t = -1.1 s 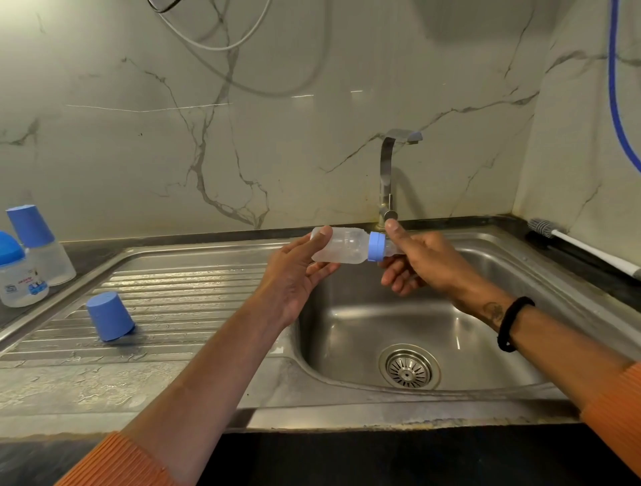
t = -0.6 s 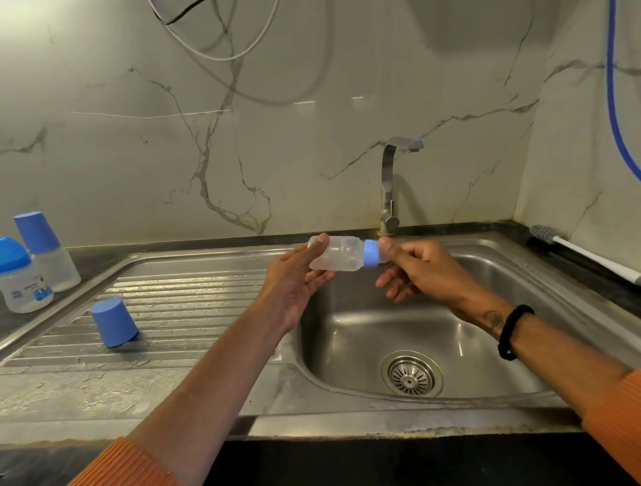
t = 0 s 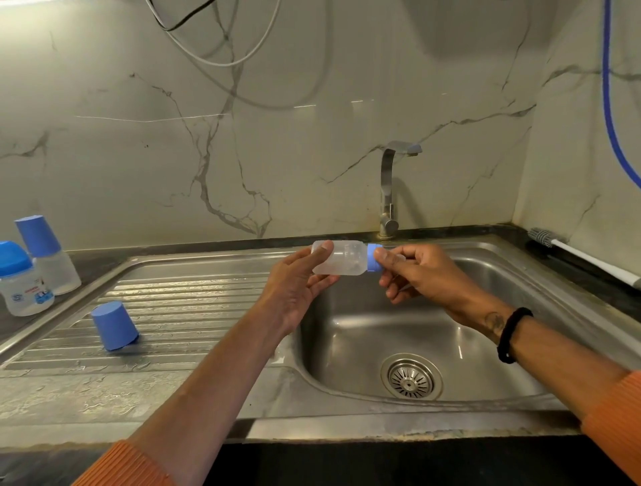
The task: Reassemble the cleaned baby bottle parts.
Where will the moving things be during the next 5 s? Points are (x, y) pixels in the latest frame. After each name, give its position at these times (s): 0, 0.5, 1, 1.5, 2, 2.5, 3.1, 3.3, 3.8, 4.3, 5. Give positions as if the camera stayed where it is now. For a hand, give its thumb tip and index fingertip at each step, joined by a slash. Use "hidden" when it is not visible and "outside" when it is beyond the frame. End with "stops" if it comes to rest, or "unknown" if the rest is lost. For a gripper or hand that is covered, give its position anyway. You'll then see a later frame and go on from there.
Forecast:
clear baby bottle with blue collar: (347, 258) (292, 266) (21, 313) (77, 293) (326, 266) (331, 263) (338, 261) (339, 263) (339, 268) (338, 272) (377, 322)
blue bottle cap: (114, 325) (114, 325) (114, 325) (197, 273) (466, 296) (431, 279) (397, 269) (393, 263) (389, 268) (383, 267) (376, 285)
left hand: (332, 246)/(328, 248) (275, 265)/(273, 249) (6, 309)/(34, 302) (72, 296)/(85, 288) (342, 270)/(319, 255) (340, 266)/(311, 243) (338, 261)/(323, 248) (339, 260)/(330, 252) (338, 268)/(331, 258) (349, 278)/(325, 263) (376, 304)/(372, 320)
right hand: (379, 252)/(377, 264) (325, 257)/(323, 275) (101, 298)/(122, 287) (175, 267)/(192, 244) (436, 284)/(445, 285) (433, 271)/(439, 271) (408, 268)/(405, 260) (404, 265)/(400, 255) (399, 272)/(398, 259) (388, 256)/(386, 263) (379, 293)/(386, 287)

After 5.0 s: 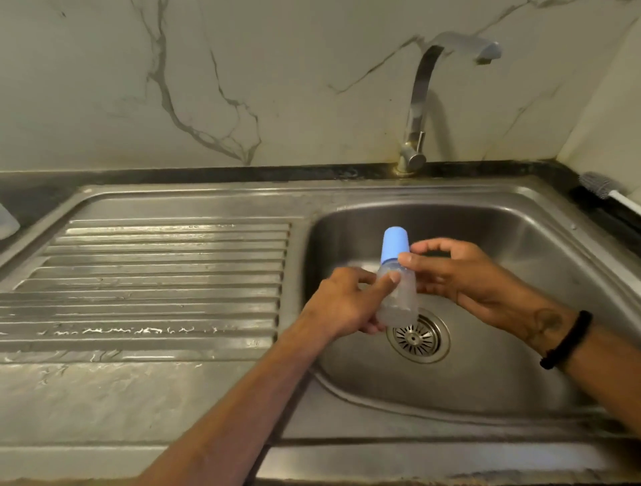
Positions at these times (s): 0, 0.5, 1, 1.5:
clear baby bottle with blue collar: (397, 292) (363, 256) outside outside
blue bottle cap: (396, 243) (344, 199) (8, 191) outside
left hand: (400, 275)/(389, 286) (376, 247)/(350, 245) outside outside
right hand: (404, 261)/(408, 246) (363, 225)/(368, 223) outside/(13, 225) outside

